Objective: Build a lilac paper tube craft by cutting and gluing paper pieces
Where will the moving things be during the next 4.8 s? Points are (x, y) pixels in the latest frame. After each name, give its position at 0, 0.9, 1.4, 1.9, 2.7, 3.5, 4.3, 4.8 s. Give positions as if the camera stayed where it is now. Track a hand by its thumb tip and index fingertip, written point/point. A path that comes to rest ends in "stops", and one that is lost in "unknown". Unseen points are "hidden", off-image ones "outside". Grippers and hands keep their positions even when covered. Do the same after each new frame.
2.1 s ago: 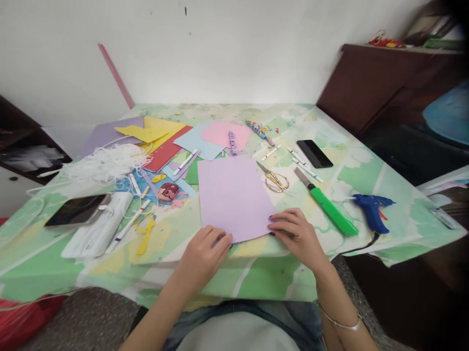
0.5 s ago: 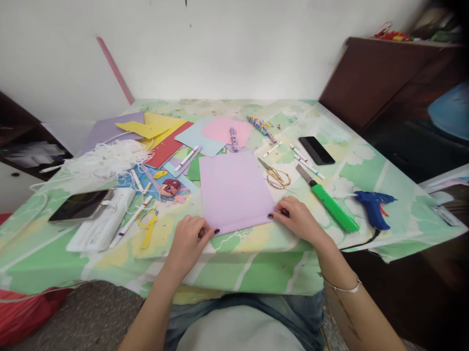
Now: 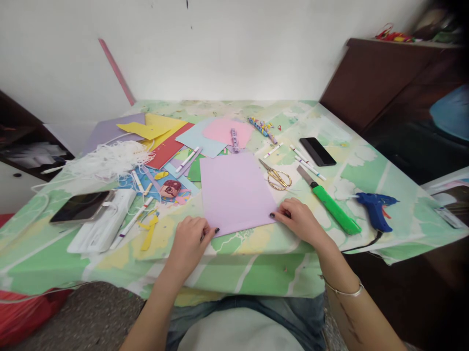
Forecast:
green utility knife: (331, 203) (331, 203) (331, 203) (331, 203) (331, 203) (331, 203) (325, 198) (344, 209)
left hand: (214, 229)/(207, 238) (213, 228)/(209, 231) (225, 234)/(250, 229) (224, 240)/(241, 231) (208, 253)/(222, 245) (227, 257)/(233, 239) (198, 245)/(206, 241) (245, 224)/(245, 227)
right hand: (273, 213)/(282, 219) (274, 213)/(284, 219) (273, 215)/(271, 212) (273, 239)/(259, 227) (259, 245)/(248, 230) (275, 240)/(263, 228) (327, 211)/(331, 200) (349, 230)/(348, 221)

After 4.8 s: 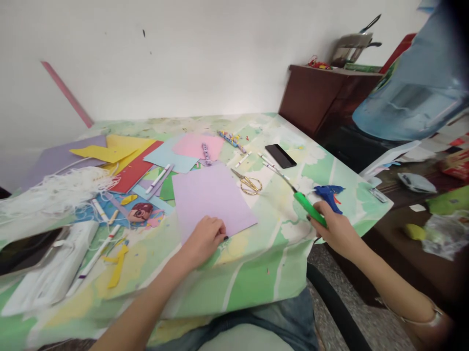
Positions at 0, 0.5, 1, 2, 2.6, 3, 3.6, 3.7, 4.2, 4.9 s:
green utility knife: (305, 203) (289, 219) (284, 218) (286, 217) (284, 216) (284, 216) (284, 214) (283, 215) (286, 217) (286, 221)
left hand: (223, 233)/(223, 237) (233, 227)/(235, 226) (247, 221)/(241, 216) (249, 218)/(243, 217) (248, 221)/(246, 218) (256, 220)/(255, 219) stops
right hand: (311, 219)/(309, 213) (308, 226)/(300, 216) (300, 218)/(290, 212) (304, 216)/(293, 212) (302, 214)/(290, 210) (301, 214)/(290, 210) (300, 212)/(289, 209) (300, 212)/(289, 209) (303, 215)/(292, 212) (306, 220)/(294, 216)

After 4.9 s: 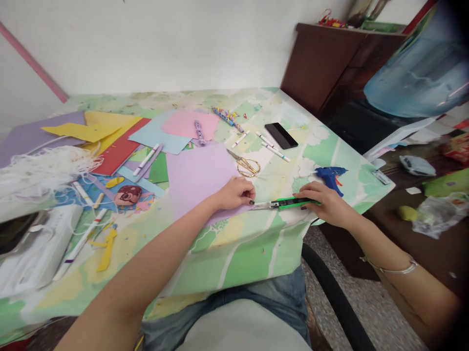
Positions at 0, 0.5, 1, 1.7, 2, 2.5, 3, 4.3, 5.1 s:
green utility knife: (285, 204) (283, 205) (281, 205) (275, 205) (275, 205) (272, 205) (264, 209) (257, 212) (263, 214)
right hand: (306, 202)/(294, 198) (303, 204)/(292, 199) (300, 204)/(288, 198) (295, 203)/(283, 198) (295, 203)/(283, 198) (291, 203)/(279, 199) (283, 206)/(271, 202) (277, 209)/(264, 206) (284, 214)/(272, 208)

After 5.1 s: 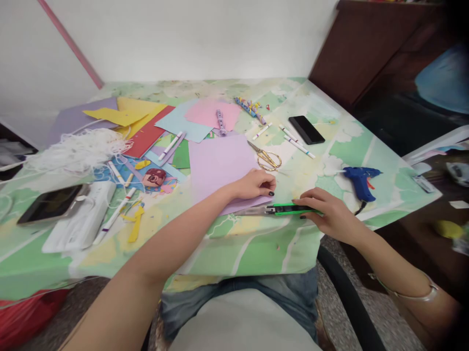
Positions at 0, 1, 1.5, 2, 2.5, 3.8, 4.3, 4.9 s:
green utility knife: (282, 210) (268, 212) (268, 212) (266, 213) (265, 214) (268, 205) stops
left hand: (272, 194)/(270, 194) (216, 209)/(215, 209) (214, 207)/(216, 209) (214, 206)/(216, 208) (216, 207)/(217, 208) (232, 206)/(230, 206) stops
right hand: (305, 212)/(293, 204) (288, 216)/(277, 207) (289, 215)/(277, 207) (287, 217)/(274, 209) (287, 217)/(275, 209) (289, 204)/(279, 197) (293, 207)/(280, 200) (289, 209)/(276, 204)

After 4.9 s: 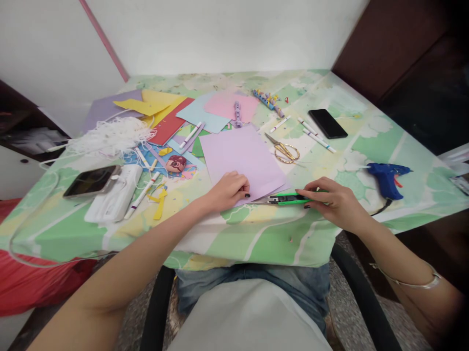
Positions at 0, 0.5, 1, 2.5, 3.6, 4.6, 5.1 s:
lilac paper sheet: (240, 164) (241, 164) (240, 165) (239, 165) (239, 165) (238, 166) (251, 164)
green utility knife: (284, 199) (283, 200) (278, 201) (268, 204) (269, 206) (268, 214) (328, 176)
narrow lilac paper strip: hidden hidden hidden hidden hidden (260, 195) (238, 174)
left hand: (248, 192)/(246, 194) (248, 191)/(246, 195) (248, 191)/(246, 195) (249, 191)/(245, 194) (248, 192)/(246, 195) (247, 192)/(245, 194) (237, 163)/(232, 166)
right hand: (307, 201)/(294, 194) (307, 201)/(293, 195) (301, 202)/(287, 196) (290, 205)/(277, 199) (291, 206)/(277, 201) (291, 217)/(275, 209) (348, 190)/(344, 178)

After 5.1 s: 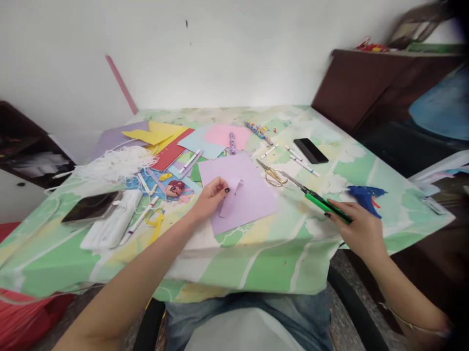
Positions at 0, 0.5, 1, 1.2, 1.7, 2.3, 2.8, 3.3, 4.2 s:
narrow lilac paper strip: (231, 198) (244, 152) (231, 163) (235, 162) (234, 160) (237, 162) (239, 165) stops
left hand: (230, 188)/(226, 191) (240, 158)/(239, 154) (225, 155)/(224, 156) (232, 155)/(233, 153) (230, 155)/(230, 148) (237, 161)/(234, 158) (240, 165)/(237, 160) stops
right hand: (330, 212)/(326, 200) (258, 162)/(251, 158) (247, 157)/(239, 158) (244, 166)/(232, 164) (238, 170)/(236, 170) (240, 166)/(242, 167) (241, 169)/(245, 170) (240, 169)/(245, 170) (241, 167)/(246, 166)

